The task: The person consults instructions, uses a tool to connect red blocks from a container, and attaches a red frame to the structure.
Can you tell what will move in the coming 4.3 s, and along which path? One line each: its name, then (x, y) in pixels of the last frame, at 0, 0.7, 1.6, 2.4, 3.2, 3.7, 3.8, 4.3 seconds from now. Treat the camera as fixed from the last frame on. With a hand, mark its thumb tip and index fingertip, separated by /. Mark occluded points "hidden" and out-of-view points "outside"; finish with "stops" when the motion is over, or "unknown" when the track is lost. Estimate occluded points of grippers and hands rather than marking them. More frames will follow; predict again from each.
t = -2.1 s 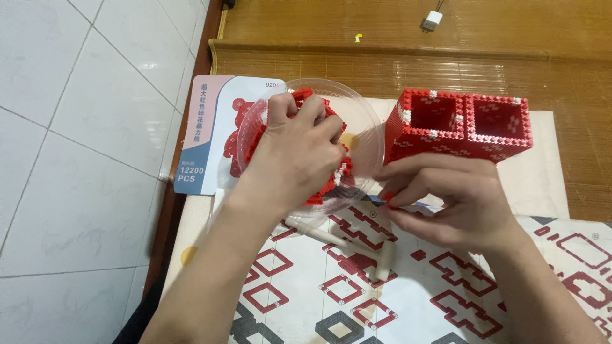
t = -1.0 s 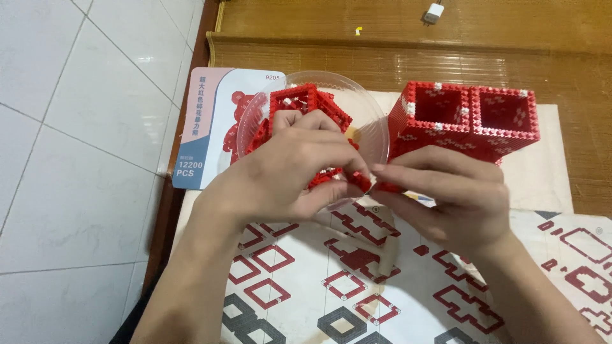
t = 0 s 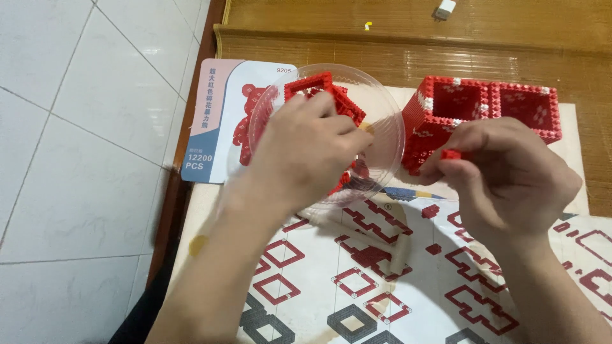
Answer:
small red block: (450, 155) (412, 151) hidden hidden (493, 171) (500, 176) (501, 177) (508, 182)
open red block frame with white spot: hidden hidden (311, 104) (333, 104) (418, 177) (405, 177) (399, 174) (393, 144)
clear plastic bowl of red blocks: (327, 136) (327, 136) (333, 136) (343, 141) (336, 128) stops
left hand: (345, 142)/(353, 142) (348, 149)/(356, 146) (334, 145)/(304, 72) (311, 99)/(319, 78) (378, 205)/(400, 153) (380, 190)/(396, 190) (380, 178)/(394, 171) (381, 139)/(393, 128)
right hand: (440, 153)/(447, 152) (410, 155)/(418, 143) (388, 186)/(384, 175) (381, 224)/(367, 207) (415, 209)/(477, 192) (450, 180)/(488, 170) (436, 207)/(492, 179) (407, 160)/(479, 190)

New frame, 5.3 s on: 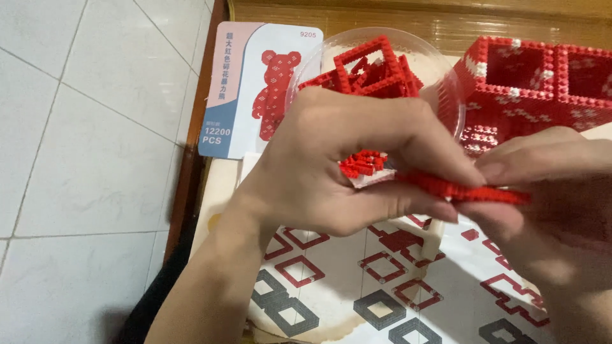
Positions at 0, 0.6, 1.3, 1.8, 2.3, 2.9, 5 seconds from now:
open red block frame with white spot: (464, 190) (478, 222) (510, 126) (521, 145) (527, 123) (494, 120) hidden
left hand: (464, 212)/(472, 178) (443, 264)/(447, 171) (454, 202)/(421, 165) (447, 193)/(436, 170) (443, 176)/(430, 163) (452, 150)/(452, 137) (385, 77)/(402, 90)
right hand: (462, 208)/(488, 175) (522, 221)/(510, 200) (527, 169)/(524, 165) (546, 183)/(572, 168) (480, 171)/(590, 163) (490, 145)/(489, 126) unknown

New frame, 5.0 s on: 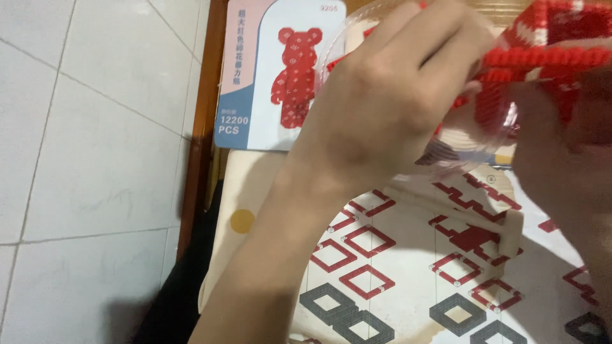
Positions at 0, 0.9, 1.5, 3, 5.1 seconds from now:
open red block frame with white spot: hidden (528, 56) outside hidden hidden
short red block strip: hidden hidden (512, 96) (520, 187) (539, 189)
left hand: (447, 49)/(470, 64) (452, 74)/(459, 83) (544, 129)/(532, 111) (552, 206)/(552, 142) (526, 180)/(528, 138)

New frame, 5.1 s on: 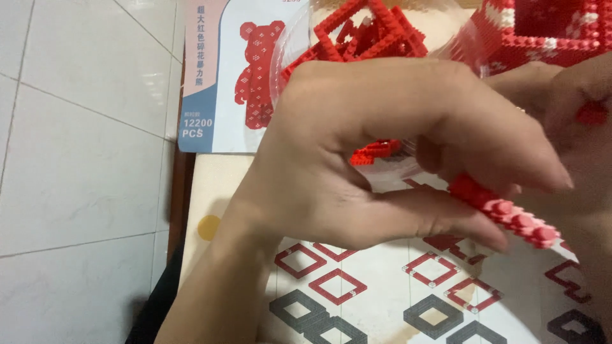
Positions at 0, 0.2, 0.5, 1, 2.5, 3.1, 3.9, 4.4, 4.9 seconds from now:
small red block: hidden hidden (590, 138) (610, 203) (561, 115) (596, 136) (557, 143) (546, 146) (526, 142)
short red block strip: (505, 212) (503, 218) (505, 227) (481, 174) (477, 113) (533, 157) (534, 158) (522, 160) (505, 154)
left hand: (493, 200)/(491, 155) (492, 217)/(492, 170) (502, 232)/(511, 183) (509, 232)/(520, 187) (500, 195)/(509, 157) (522, 204)/(532, 161) (530, 191)/(536, 143) (524, 183)/(527, 143) (507, 174)/(506, 134)

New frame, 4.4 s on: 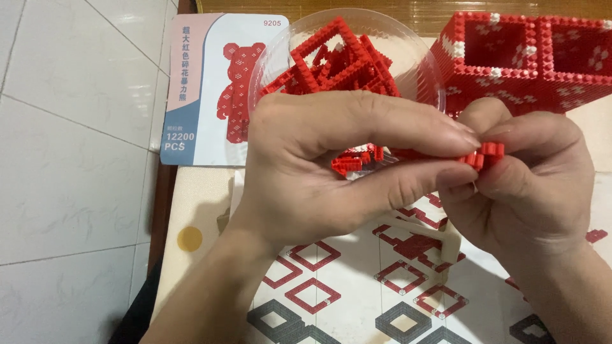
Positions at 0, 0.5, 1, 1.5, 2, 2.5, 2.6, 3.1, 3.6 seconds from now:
small red block: (491, 151) (474, 147) (459, 143) (450, 147) (444, 144) (420, 134) (406, 141) hidden hidden
short red block strip: (459, 159) (449, 155) (443, 153) (442, 159) (435, 156) (402, 138) (402, 148) (397, 173) (395, 186)
left hand: (463, 179)/(459, 143) (450, 172)/(445, 137) (437, 165)/(437, 136) (427, 169)/(428, 142) (426, 163)/(427, 140) (418, 144)/(432, 120) (401, 145)/(414, 133) (415, 212)/(429, 193) (350, 219)/(366, 207)
right hand: (489, 171)/(491, 143) (477, 170)/(477, 141) (463, 166)/(468, 135) (458, 168)/(455, 143) (451, 162)/(456, 136) (427, 150)/(446, 128) (412, 147)/(447, 130) (417, 186)/(429, 171) (407, 200)/(400, 195)

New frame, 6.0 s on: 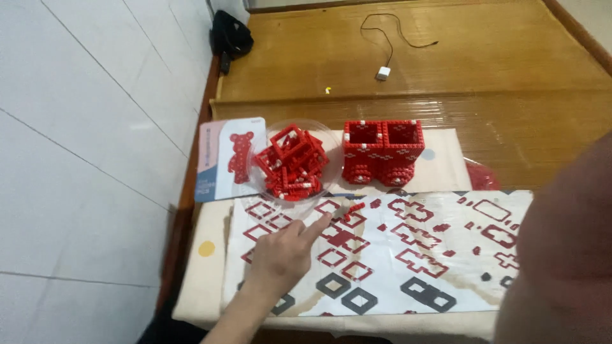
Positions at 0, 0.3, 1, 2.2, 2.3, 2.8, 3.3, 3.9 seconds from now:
small white plastic hammer: (330, 215) (330, 215) (330, 215) (323, 211) (310, 203) (209, 188) (201, 212) (319, 210)
short red block strip: (355, 208) (355, 208) (355, 208) (342, 213) (351, 206) (342, 213) (343, 212) (338, 213)
left hand: (297, 238)/(327, 216) (296, 238)/(327, 213) (300, 222)/(325, 206) (308, 216)/(302, 213) (309, 219)/(300, 218) (207, 195)/(220, 208) (212, 205)/(223, 206) (305, 218)/(324, 201)

